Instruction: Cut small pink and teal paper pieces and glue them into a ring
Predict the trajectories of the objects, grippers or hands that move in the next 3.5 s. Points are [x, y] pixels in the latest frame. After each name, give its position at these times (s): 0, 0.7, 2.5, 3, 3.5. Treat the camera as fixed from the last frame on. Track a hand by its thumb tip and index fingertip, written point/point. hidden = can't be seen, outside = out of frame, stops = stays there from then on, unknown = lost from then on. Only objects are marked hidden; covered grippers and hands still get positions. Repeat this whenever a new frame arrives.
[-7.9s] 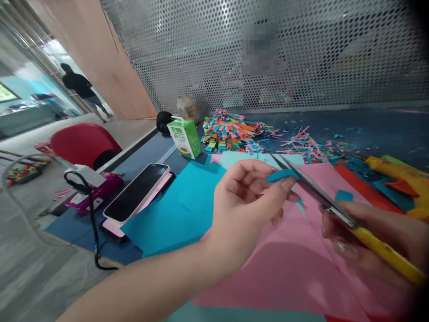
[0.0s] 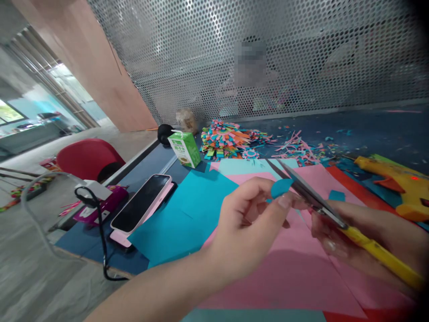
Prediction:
left hand: [297, 195]/[294, 206] [293, 196]/[299, 203] [295, 195]/[298, 208] [307, 197]/[310, 218] [295, 195]/[320, 218]
right hand: [308, 242]/[307, 240] [313, 238]/[330, 250] unknown

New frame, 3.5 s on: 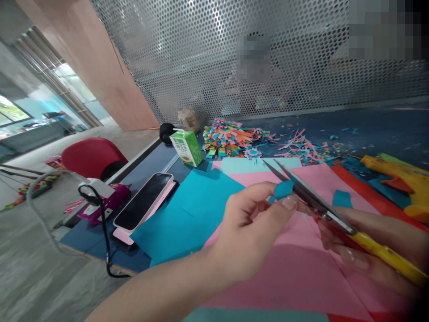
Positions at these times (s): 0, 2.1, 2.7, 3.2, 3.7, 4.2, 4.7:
small teal paper piece: [283, 190] [276, 182] [282, 182] [283, 183] [280, 179] [273, 175] [273, 173]
left hand: [300, 195]/[326, 218] [277, 182]/[284, 209] [284, 186]/[297, 215] [286, 188]/[307, 214] [282, 180]/[291, 199] [286, 178]/[284, 193] [277, 176]/[275, 186]

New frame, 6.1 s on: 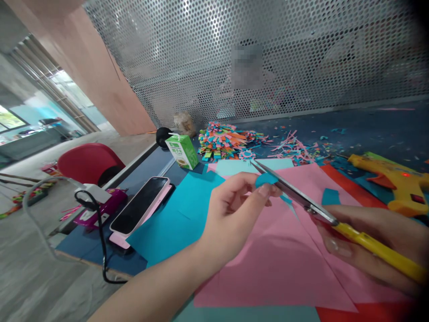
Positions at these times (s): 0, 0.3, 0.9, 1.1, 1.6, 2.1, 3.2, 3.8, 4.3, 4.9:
yellow-handled scissors: [328, 218] [331, 218] [334, 219] [334, 219] [333, 217] [337, 218] [331, 218] [337, 217] stops
left hand: [276, 184]/[278, 196] [279, 183]/[275, 194] [273, 178]/[265, 192] [266, 177]/[262, 189] [279, 182]/[272, 196] [269, 179]/[269, 192] [280, 186]/[285, 196] [270, 185]/[272, 194] [269, 184]/[270, 194] [276, 184]/[273, 194]
right hand: [313, 229]/[328, 248] [322, 231]/[328, 249] [318, 235]/[325, 247] [317, 236]/[330, 251] [320, 232]/[321, 243] [322, 234]/[330, 246] [323, 232]/[320, 246] [326, 232]/[331, 246] [322, 232]/[334, 247] [322, 230]/[327, 244]

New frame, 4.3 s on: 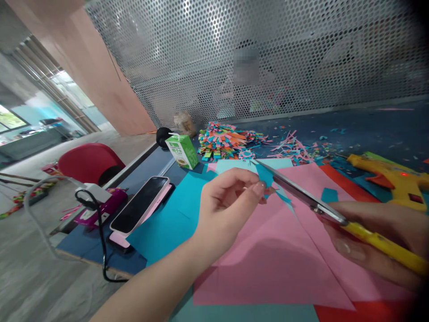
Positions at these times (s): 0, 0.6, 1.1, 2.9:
left hand: [268, 183]/[268, 192] [274, 183]/[271, 193] [287, 188]/[279, 203] [269, 182]/[269, 193]
right hand: [320, 230]/[333, 245] [320, 228]/[325, 243] [314, 232]/[318, 241] unknown

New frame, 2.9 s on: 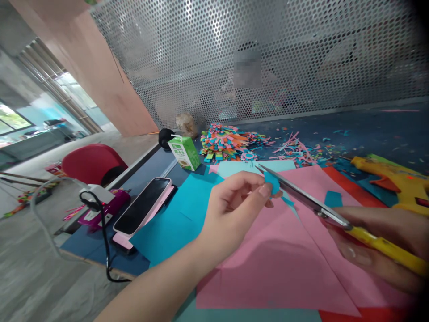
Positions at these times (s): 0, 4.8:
left hand: [273, 186]/[273, 196] [282, 185]/[274, 196]

